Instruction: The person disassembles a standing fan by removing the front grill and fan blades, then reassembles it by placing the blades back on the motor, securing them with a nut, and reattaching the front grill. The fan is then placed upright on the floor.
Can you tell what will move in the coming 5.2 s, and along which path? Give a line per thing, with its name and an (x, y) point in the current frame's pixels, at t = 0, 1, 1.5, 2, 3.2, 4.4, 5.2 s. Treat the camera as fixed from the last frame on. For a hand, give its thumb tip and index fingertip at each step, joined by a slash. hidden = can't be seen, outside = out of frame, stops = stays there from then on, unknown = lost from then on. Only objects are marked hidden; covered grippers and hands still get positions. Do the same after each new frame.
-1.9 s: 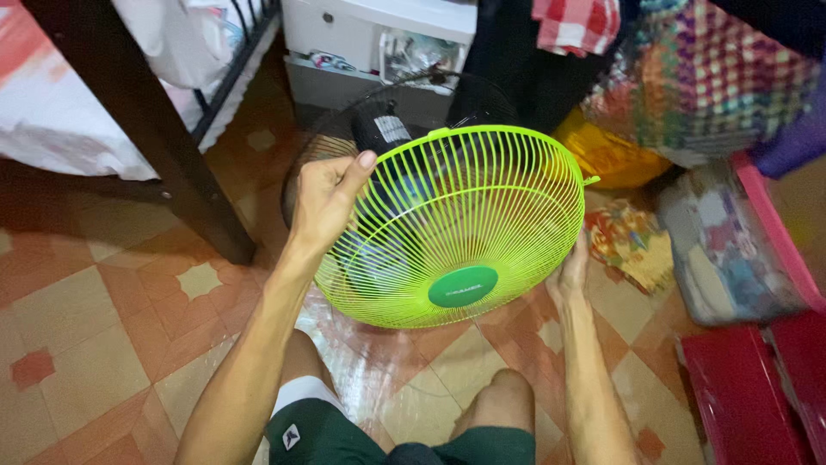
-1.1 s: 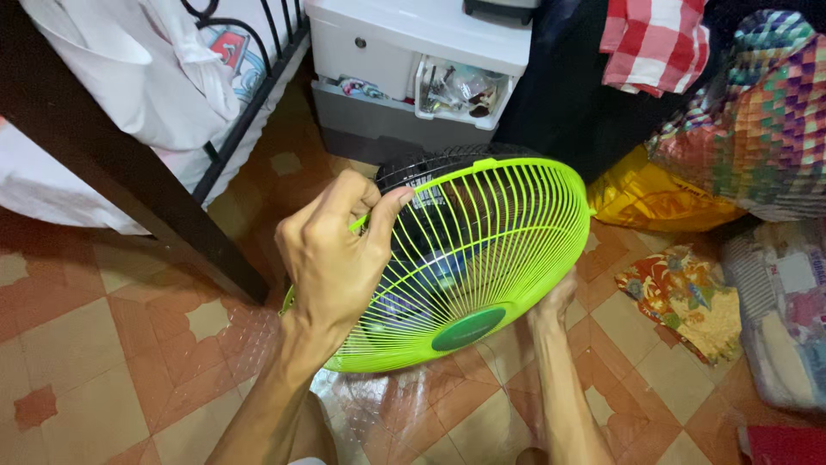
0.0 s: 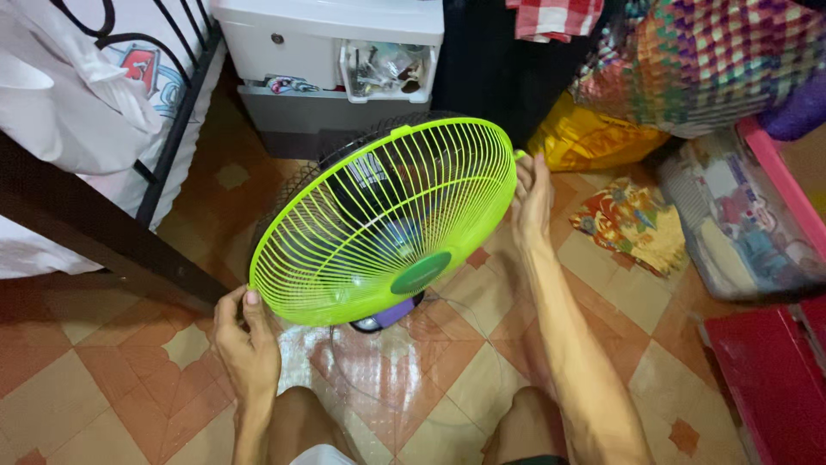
lime green front grill: (385, 222) (372, 231) (398, 212) (424, 203) (387, 216) (399, 206) (418, 212)
left hand: (251, 292)/(251, 287) (234, 289)/(235, 276) (244, 284)/(242, 278) (275, 285)/(276, 274) (314, 193)/(299, 171) (243, 285)/(270, 282) (345, 298)/(368, 290)
right hand: (542, 161)/(517, 157) (524, 161)/(516, 166) (542, 144)/(529, 142) (554, 132)/(540, 134) (480, 252)/(463, 254) (499, 249)/(486, 252) (517, 143)/(486, 151)

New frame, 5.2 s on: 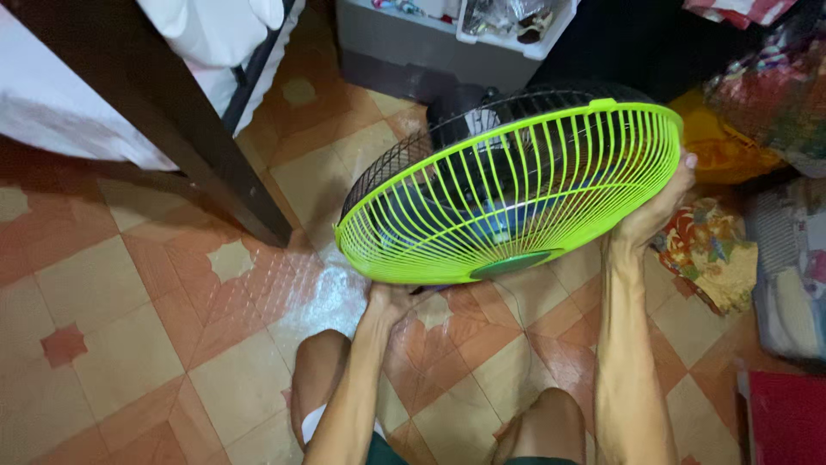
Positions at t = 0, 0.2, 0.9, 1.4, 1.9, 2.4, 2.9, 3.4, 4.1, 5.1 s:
lime green front grill: (508, 196) (499, 198) (483, 195) (478, 199) (510, 194) (550, 224) (538, 234) (512, 250) (526, 256) (586, 356)
left hand: (389, 258)/(413, 257) (383, 261)/(402, 260) (336, 257)/(343, 252) (328, 243)/(346, 220) (341, 214)/(345, 224) (380, 225)/(368, 235) (378, 235)/(367, 232) (342, 244)/(337, 253) (343, 243)/(346, 261) (479, 302)/(473, 304)
right hand: (692, 162)/(636, 156) (689, 163)/(641, 147) (622, 209)/(598, 203) (523, 244)/(498, 243) (558, 249)/(544, 243) (704, 191)/(671, 164) (693, 189)/(645, 170) (673, 197)/(648, 182) (692, 205)/(670, 186) (658, 379)/(652, 366)

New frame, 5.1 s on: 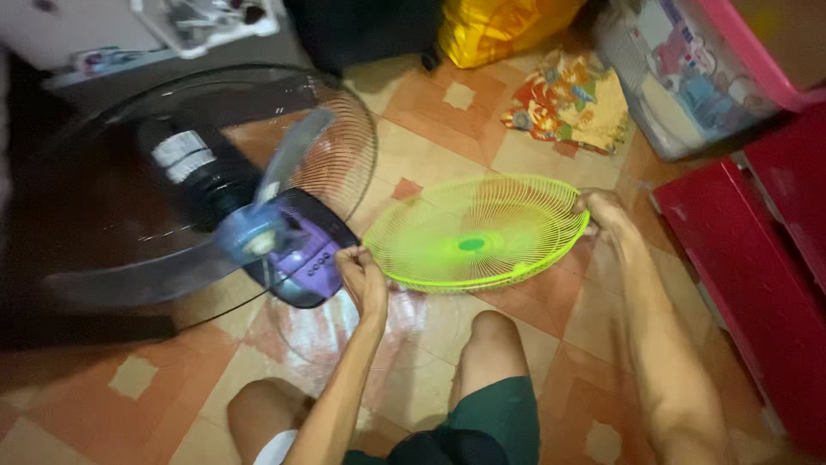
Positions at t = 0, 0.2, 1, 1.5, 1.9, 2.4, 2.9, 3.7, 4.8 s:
lime green front grill: (475, 235) (497, 213) (489, 212) stops
translucent blue fan blade: (248, 235) (248, 235) (248, 235) (248, 235) (265, 211) (290, 185) (293, 192) (292, 203) (294, 209)
small white blade nut: (261, 243) (261, 243) (261, 243) (261, 243) (283, 229) (302, 213) (317, 199) (314, 213) (300, 236)
black fan body with rear grill and purple base: (219, 194) (219, 194) (219, 194) (219, 194) (219, 194) (216, 186) (201, 222) stops
left hand: (361, 248)/(360, 252) (400, 257)/(399, 256) (362, 279)/(369, 278) (179, 324)/(185, 312) (268, 220)/(251, 198) (295, 205)/(280, 172) (281, 216)/(277, 187) (279, 226)/(276, 194) (277, 236)/(276, 203)
right hand: (577, 209)/(567, 201) (578, 234)/(573, 227) (522, 208)/(519, 192) (309, 216)/(310, 219) (276, 234)/(305, 216) (319, 190)/(330, 188) (330, 188)/(333, 195) (337, 207)/(327, 231) (330, 221)/(335, 220)

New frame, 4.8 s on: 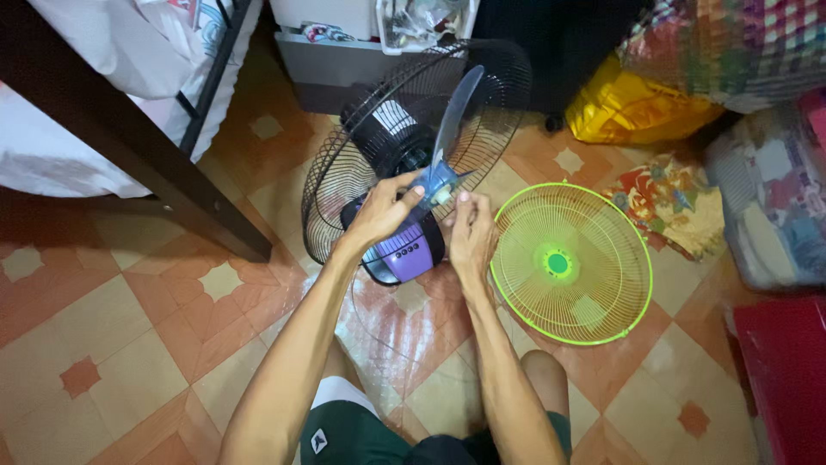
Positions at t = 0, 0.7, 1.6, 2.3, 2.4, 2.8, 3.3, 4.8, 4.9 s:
translucent blue fan blade: (438, 181) (434, 183) (439, 185) (436, 185) (436, 188) (434, 189) (435, 194) (389, 214) (389, 214)
small white blade nut: (443, 196) (439, 198) (446, 201) (442, 200) (442, 203) (440, 205) (439, 208) (577, 281) (577, 281)
left hand: (421, 192)/(426, 171) (417, 192)/(422, 172) (420, 197)/(426, 174) (418, 197)/(422, 176) (419, 197)/(423, 177) (416, 197)/(419, 178) (415, 201)/(419, 182) (468, 310)/(480, 310) (463, 302)/(476, 303)
right hand: (466, 197)/(459, 203) (458, 194)/(457, 196) (460, 193)/(435, 221) (448, 199)/(433, 213) (462, 202)/(434, 226) (462, 205)/(446, 217) (437, 217)/(452, 216) (537, 320)/(530, 314) (526, 311)/(520, 308)

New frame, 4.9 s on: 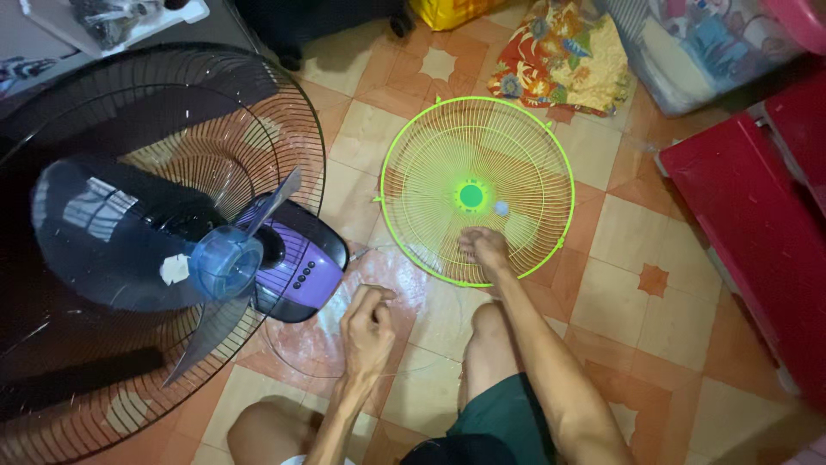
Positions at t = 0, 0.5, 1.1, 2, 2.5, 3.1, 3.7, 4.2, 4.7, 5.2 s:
translucent blue fan blade: (222, 262) (240, 223) (240, 223) (511, 184) (489, 194) (463, 213) stops
black fan body with rear grill and purple base: (161, 239) (161, 239) (161, 239) (161, 239) (161, 239) (161, 239) (119, 233) (143, 225) (157, 223) (169, 216)
black rear grill lock nut: hidden hidden (181, 238) (181, 238) (181, 238) (181, 238) (163, 224) (187, 216) (112, 284) (166, 246)
left hand: (374, 302)/(389, 295) (236, 266)/(182, 243) (243, 259)/(191, 222) (365, 275)/(357, 244) (399, 297)/(401, 279) (304, 333)/(309, 317) outside outside (5, 356)/outside (23, 356)/outside
right hand: (471, 232)/(464, 232) (278, 226)/(243, 180) (258, 226)/(243, 189) (517, 185)/(521, 193) (499, 205)/(498, 202) (366, 210)/(360, 214) (210, 160)/(223, 199) (234, 158)/(238, 188) (188, 244)/(198, 203) (230, 228)/(240, 190)

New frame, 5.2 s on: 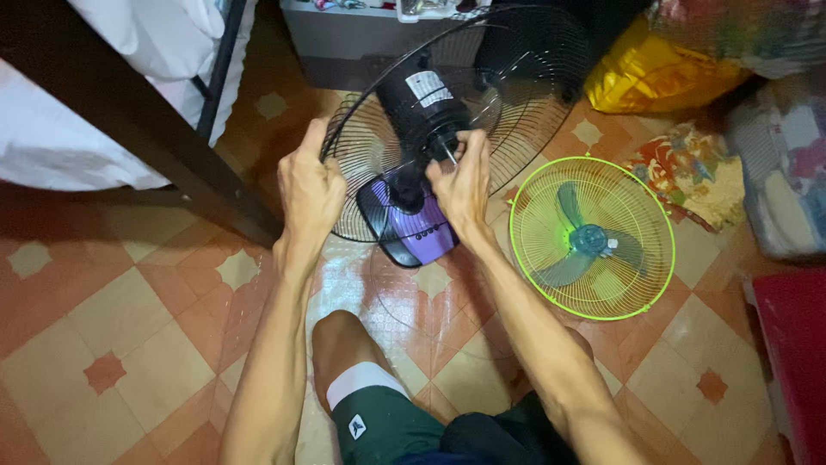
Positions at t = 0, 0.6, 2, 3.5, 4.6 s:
left hand: (324, 164)/(330, 120) (320, 170)/(327, 126) (316, 182)/(318, 140) (322, 190)/(318, 153) (321, 192)/(317, 151)
right hand: (435, 165)/(463, 142) (448, 144)/(454, 152) (419, 155)/(450, 146) (434, 141)/(455, 138) (453, 138)/(439, 153)

